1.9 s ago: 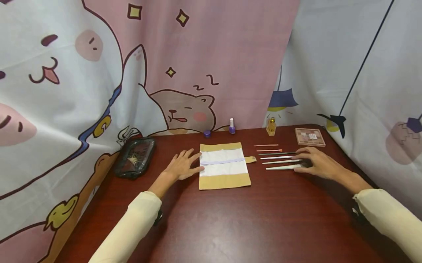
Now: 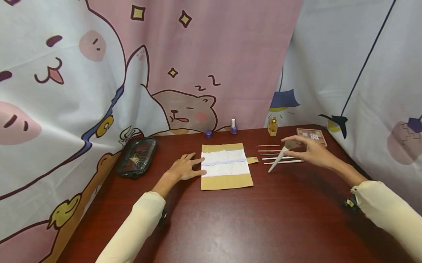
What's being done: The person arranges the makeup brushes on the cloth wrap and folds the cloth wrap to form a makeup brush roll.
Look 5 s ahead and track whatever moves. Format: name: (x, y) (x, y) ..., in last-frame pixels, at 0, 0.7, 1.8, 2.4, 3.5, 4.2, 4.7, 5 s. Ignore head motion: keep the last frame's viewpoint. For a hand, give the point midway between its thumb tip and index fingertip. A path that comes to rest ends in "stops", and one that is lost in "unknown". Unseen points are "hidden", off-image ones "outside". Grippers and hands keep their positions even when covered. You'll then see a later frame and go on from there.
large white powder brush: (280, 156) (267, 149) (235, 148) (217, 146) (208, 152) (207, 165) stops
right hand: (289, 148) (271, 134) (234, 129) (218, 131) (212, 138) (211, 153) (212, 158) (213, 158)

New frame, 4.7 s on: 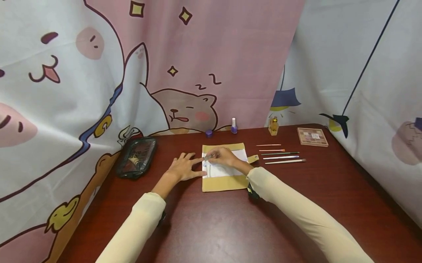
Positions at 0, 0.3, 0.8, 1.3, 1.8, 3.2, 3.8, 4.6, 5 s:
slim white brush with dark bristles: (286, 161) (286, 161) (286, 161) (286, 161) (286, 161) (288, 163) (289, 163) (283, 153) (271, 152)
right hand: (213, 158) (214, 158) (223, 155) (238, 152) (257, 152) (306, 162) (306, 161) (287, 134) (273, 130)

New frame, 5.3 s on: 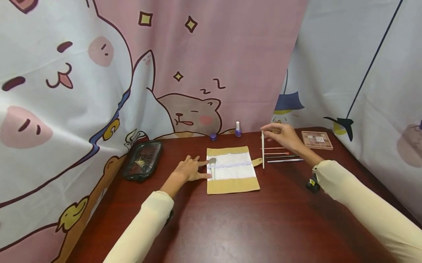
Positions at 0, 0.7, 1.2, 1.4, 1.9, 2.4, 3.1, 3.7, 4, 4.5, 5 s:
slim white brush with dark bristles: (263, 149) (240, 147) (228, 147) (224, 147) (220, 148) (221, 159) (220, 167) stops
right hand: (267, 131) (244, 129) (231, 132) (228, 132) (223, 134) (225, 146) (224, 157) (225, 162) (228, 160) (237, 156) (251, 151)

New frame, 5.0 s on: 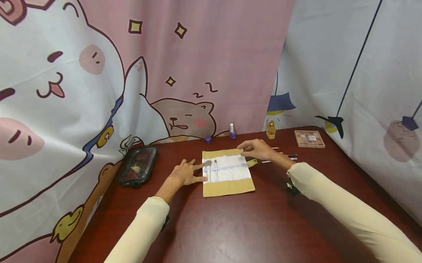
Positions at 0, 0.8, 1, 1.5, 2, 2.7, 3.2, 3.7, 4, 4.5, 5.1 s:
slim pale lavender-white brush: (268, 161) (268, 161) (268, 161) (268, 161) (268, 161) (277, 162) (274, 160) (273, 156) (266, 153) (247, 154) (233, 154)
right hand: (245, 152) (268, 152) (273, 152) (288, 154) (297, 158) (297, 161) (296, 153) (287, 141) (278, 137) (258, 137) (240, 138)

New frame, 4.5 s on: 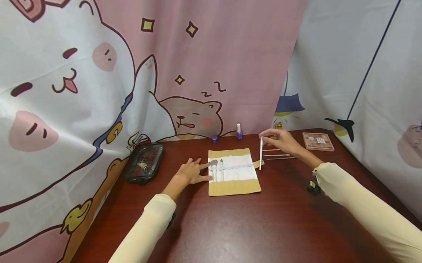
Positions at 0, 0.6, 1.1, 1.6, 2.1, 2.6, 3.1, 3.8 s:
slim pale lavender-white brush: (261, 153) (245, 153) (234, 151) (229, 151) (230, 158) (231, 167) (230, 170) (230, 171)
right hand: (266, 138) (248, 138) (237, 136) (232, 138) (233, 145) (233, 154) (233, 161) (234, 163)

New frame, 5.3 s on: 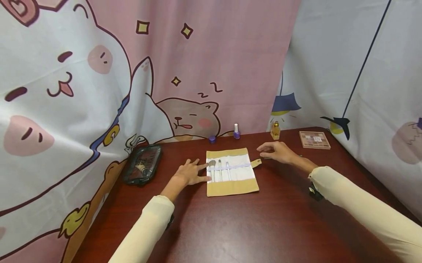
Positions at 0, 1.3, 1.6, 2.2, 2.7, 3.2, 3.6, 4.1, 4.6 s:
thin dark green brush: (283, 156) (283, 156) (282, 157) (281, 155) (275, 151) (266, 149) (255, 143) (243, 150) (235, 148)
right hand: (264, 153) (298, 155) (299, 157) (300, 152) (292, 141) (277, 132) (263, 127) (249, 133) (239, 133)

